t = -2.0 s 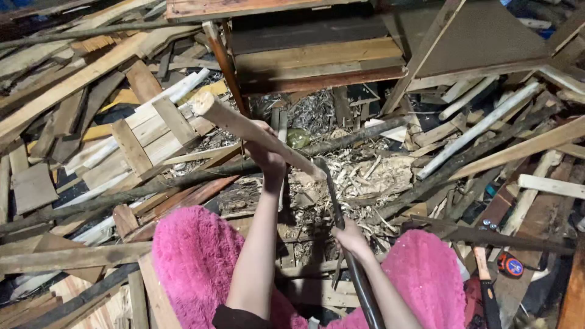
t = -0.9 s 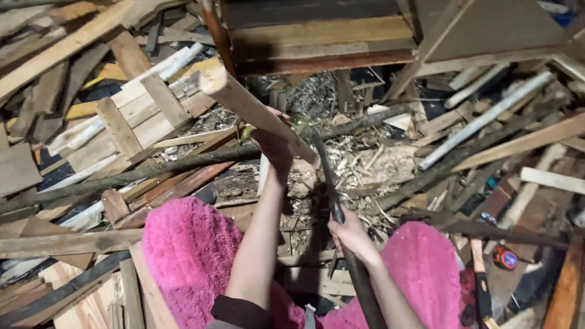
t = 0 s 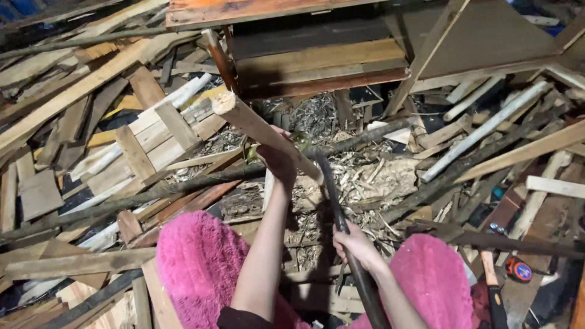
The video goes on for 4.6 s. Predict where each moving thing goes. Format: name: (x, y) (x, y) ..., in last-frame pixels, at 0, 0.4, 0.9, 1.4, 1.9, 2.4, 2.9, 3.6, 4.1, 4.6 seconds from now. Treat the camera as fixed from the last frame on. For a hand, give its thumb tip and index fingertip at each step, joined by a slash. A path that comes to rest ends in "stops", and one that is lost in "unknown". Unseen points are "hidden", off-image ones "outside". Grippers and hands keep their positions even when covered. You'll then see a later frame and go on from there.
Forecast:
peeled wooden stick: (271, 138) (259, 136) (256, 140) (252, 140) (262, 139) (259, 133) (258, 137) (256, 135) (266, 134) (262, 134)
long-handled billhook knife: (347, 239) (349, 244) (350, 249) (355, 245) (354, 242) (335, 242) (346, 249) (334, 242) (339, 244) (339, 243)
left hand: (265, 131)/(257, 139) (255, 132)/(248, 144) (230, 141)/(252, 128) (224, 151)/(250, 137) (264, 132)/(278, 137) (268, 132)/(277, 135) (262, 134)/(273, 134) (265, 132)/(269, 132) (275, 128)/(273, 130) (267, 121)/(275, 131)
right hand: (336, 237)/(334, 231) (336, 240)/(332, 230) (338, 244)/(338, 239) (342, 235)/(343, 235) (341, 233)/(342, 230) (323, 237)/(322, 235) (335, 243)/(336, 242) (321, 239)/(321, 238) (327, 238)/(324, 237) (328, 237)/(327, 237)

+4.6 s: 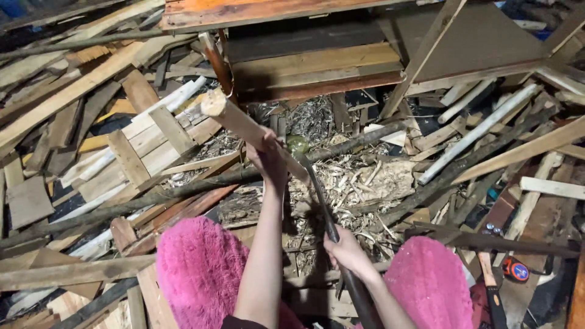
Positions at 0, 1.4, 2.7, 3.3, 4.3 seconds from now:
peeled wooden stick: (261, 139) (248, 147) (242, 145) (245, 149) (262, 128)
left hand: (266, 126)/(274, 135) (242, 138)/(257, 141) (221, 145)/(248, 141) (224, 142)/(246, 141) (250, 120)/(268, 122)
right hand: (326, 241)/(325, 242) (332, 242)/(332, 244) (319, 251)/(319, 251) (318, 248)/(320, 246) (324, 234)/(327, 234)

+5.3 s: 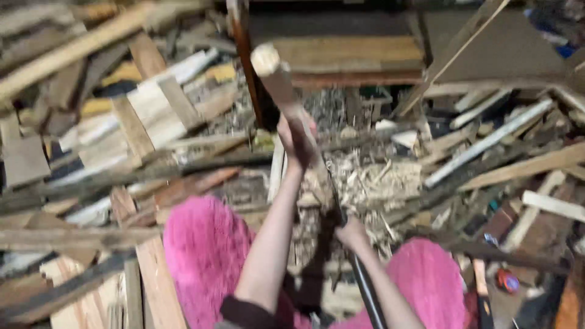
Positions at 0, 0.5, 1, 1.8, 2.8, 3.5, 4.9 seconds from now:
peeled wooden stick: (294, 116) (302, 126) (303, 127) (279, 122) (270, 120) (272, 119) (258, 121)
long-handled billhook knife: (349, 238) (346, 242) (343, 248) (336, 245) (334, 246) (339, 241) (338, 239)
left hand: (289, 108)/(307, 122) (289, 121)/(319, 136) (289, 132)/(322, 140) (300, 115)/(299, 131) (288, 116)/(279, 112) (291, 114)/(283, 109) (278, 115)/(275, 114)
right hand: (337, 229)/(340, 225) (333, 235)/(333, 240) (332, 240)/(333, 245) (325, 236)/(324, 237) (321, 238)/(323, 236) (329, 234)/(329, 237) (325, 230)/(324, 231)

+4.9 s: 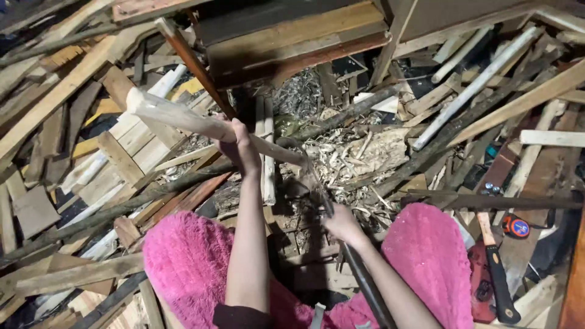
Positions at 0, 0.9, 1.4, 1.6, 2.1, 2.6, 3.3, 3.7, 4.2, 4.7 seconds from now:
peeled wooden stick: (221, 131) (227, 136) (235, 127) (236, 119) (235, 118) (236, 115) (229, 125) (237, 119) (254, 115) (249, 115)
long-handled billhook knife: (336, 228) (338, 226) (332, 233) (330, 238) (333, 240) (333, 235) (346, 227) (344, 224) (342, 232) (345, 231)
left hand: (240, 120)/(237, 119) (237, 120)/(243, 125) (248, 118)/(259, 126) (251, 114)/(248, 107) (252, 113)/(258, 121) (252, 110)/(258, 116) (246, 114)/(245, 116) (252, 110)/(252, 111) (278, 108)/(270, 109) (273, 108)/(264, 110)
right hand: (321, 222)/(322, 222) (328, 222)/(329, 222) (320, 226)/(319, 226) (319, 231)/(318, 229) (320, 235)/(319, 233) (318, 224)/(319, 230) (340, 224)/(336, 221) (330, 218)/(331, 220) (326, 225)/(327, 226) (332, 226)/(332, 226)

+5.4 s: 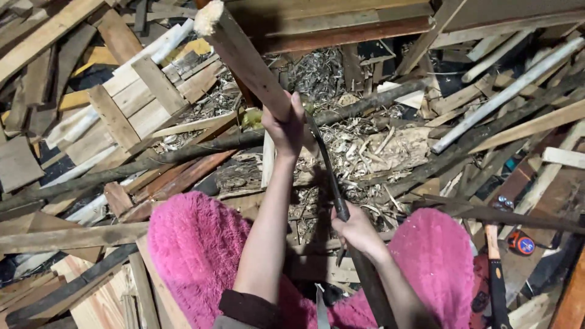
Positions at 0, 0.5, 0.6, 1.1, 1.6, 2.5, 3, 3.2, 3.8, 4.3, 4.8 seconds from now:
peeled wooden stick: (271, 95) (273, 95) (273, 97) (267, 92) (245, 97) (233, 102) (240, 105) (239, 103) (241, 97) (230, 96) (232, 98)
long-handled billhook knife: (348, 228) (344, 227) (345, 225) (345, 222) (342, 223) (339, 227) (343, 225) (335, 229) (338, 225) (336, 225) (335, 234)
left hand: (299, 97)/(295, 99) (301, 94)/(293, 94) (300, 98)/(289, 95) (293, 91)/(287, 95) (274, 89)/(265, 88) (265, 88)/(256, 91) (266, 88)/(257, 92) (263, 89)/(253, 91) (265, 88)/(257, 89) (266, 94)/(258, 99) (269, 100)/(259, 105)
right hand: (335, 223)/(333, 219) (331, 221)/(329, 219) (333, 213)/(332, 218) (334, 217)/(334, 218) (330, 214)/(330, 215) (328, 221)/(329, 222) (330, 219)/(333, 220) (326, 224)/(327, 224) (325, 222)/(327, 220) (322, 216)/(324, 215) (325, 221)/(326, 218)

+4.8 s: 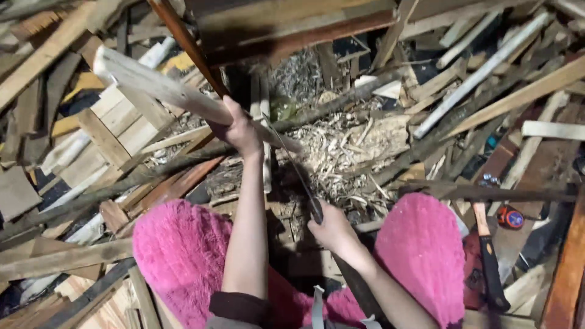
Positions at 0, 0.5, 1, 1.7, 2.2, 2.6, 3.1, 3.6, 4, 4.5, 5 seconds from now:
peeled wooden stick: (208, 108) (230, 109) (229, 106) (226, 106) (233, 98) (217, 99) (245, 101) (241, 102) (239, 105) (245, 100) (209, 108)
long-handled billhook knife: (325, 230) (330, 220) (329, 229) (334, 223) (337, 220) (339, 213) (335, 222) (332, 216) (335, 217) (338, 216) (344, 215)
left hand: (245, 106)/(236, 111) (250, 98)/(263, 121) (250, 104)/(260, 110) (247, 96)/(252, 105) (260, 96)/(259, 100) (234, 93)/(231, 98) (268, 96)/(273, 107) (262, 98)/(269, 112) (273, 107)/(268, 123) (278, 104)/(271, 120) (238, 108)/(236, 117)
right hand: (314, 219)/(315, 215) (317, 214)/(315, 213) (316, 224)/(316, 222) (319, 223)/(321, 221) (324, 212)/(325, 211) (326, 210)/(326, 207) (321, 215)/(320, 214) (320, 210)/(321, 210) (320, 211)/(319, 210) (322, 212)/(321, 210) (332, 206)/(334, 210)

